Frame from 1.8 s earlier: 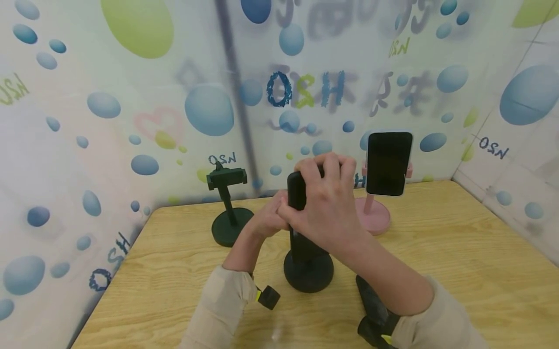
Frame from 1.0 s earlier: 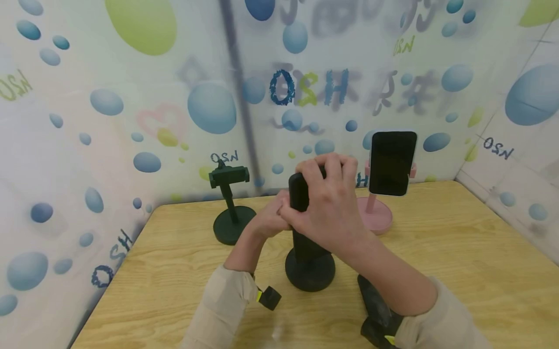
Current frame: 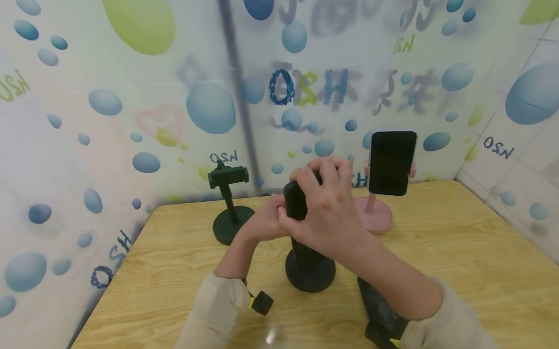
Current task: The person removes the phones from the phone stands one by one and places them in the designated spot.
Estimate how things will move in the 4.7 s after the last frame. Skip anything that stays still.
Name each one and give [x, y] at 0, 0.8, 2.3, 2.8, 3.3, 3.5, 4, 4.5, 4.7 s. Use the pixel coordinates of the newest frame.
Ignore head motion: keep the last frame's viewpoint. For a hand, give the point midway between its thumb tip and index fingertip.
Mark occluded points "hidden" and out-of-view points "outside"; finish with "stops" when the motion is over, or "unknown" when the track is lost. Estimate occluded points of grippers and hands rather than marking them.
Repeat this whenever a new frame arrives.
black smartphone: [305, 221] [324, 232] [420, 289] [433, 305] [439, 306] [438, 307] [442, 310] [440, 310] [437, 310]
black phone stand: [309, 263] [307, 254] [308, 210] [302, 201] stops
left hand: [299, 220] [312, 213] [311, 179] [305, 166] stops
right hand: [282, 195] [305, 210] [387, 243] [390, 255] [397, 264] [397, 266] [401, 270] [399, 274] [397, 276]

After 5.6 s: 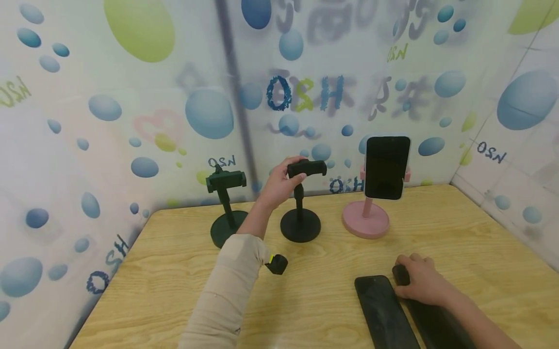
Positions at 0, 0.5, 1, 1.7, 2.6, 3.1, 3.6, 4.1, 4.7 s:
left hand: [301, 166] [301, 166] [301, 166] [301, 162] [353, 170] [361, 172] [360, 171] [358, 173] [356, 185]
right hand: [391, 280] [390, 280] [390, 280] [389, 280] [407, 192] [403, 171] [403, 173] [400, 176] [402, 178]

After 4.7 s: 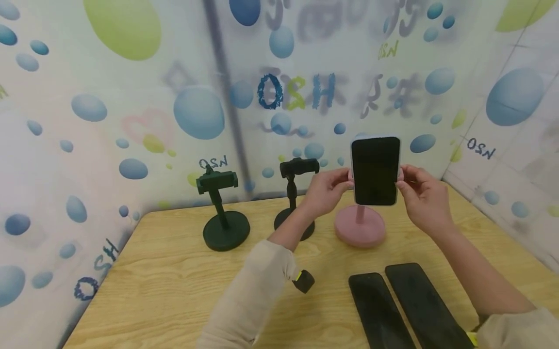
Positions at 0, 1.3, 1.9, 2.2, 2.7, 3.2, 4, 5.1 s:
smartphone in light blue case: [376, 172] [324, 204] [316, 219] [318, 226] [318, 230] [319, 228] [318, 228] [315, 226]
pink phone stand: [361, 211] [314, 250] [307, 262] [307, 266] [307, 267] [305, 266] [304, 266] [298, 273]
left hand: [348, 184] [297, 224] [288, 237] [288, 241] [288, 242] [287, 241] [288, 242] [304, 225]
right hand: [394, 176] [346, 211] [336, 224] [336, 230] [338, 235] [337, 231] [337, 232] [289, 219]

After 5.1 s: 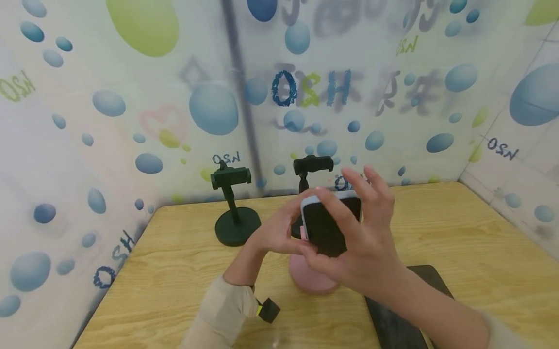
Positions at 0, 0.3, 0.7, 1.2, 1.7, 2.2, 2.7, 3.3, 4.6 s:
smartphone in light blue case: [332, 225] [330, 225] [329, 226] [329, 226] [330, 227] [328, 227] [322, 236] stops
right hand: [307, 217] [289, 205] [299, 204] [304, 203] [306, 204] [305, 205] [299, 214] stops

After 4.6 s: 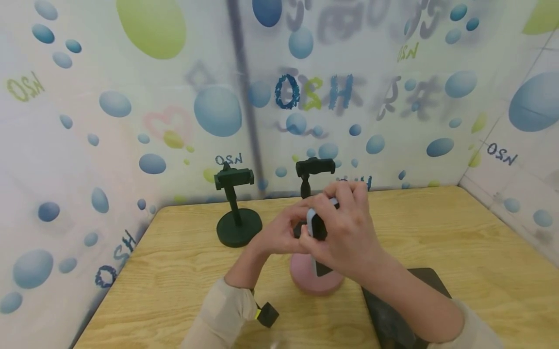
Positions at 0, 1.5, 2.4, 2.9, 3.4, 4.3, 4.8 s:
smartphone in light blue case: [328, 237] [327, 249] [398, 264] [483, 287] [498, 317] [490, 313] hidden
pink phone stand: [308, 269] [305, 270] [351, 219] [359, 208] [361, 209] [364, 209] hidden
left hand: [321, 232] [323, 237] [363, 188] [373, 179] [382, 184] [385, 184] unknown
right hand: [305, 216] [305, 240] [374, 232] [437, 250] [452, 282] [445, 285] unknown

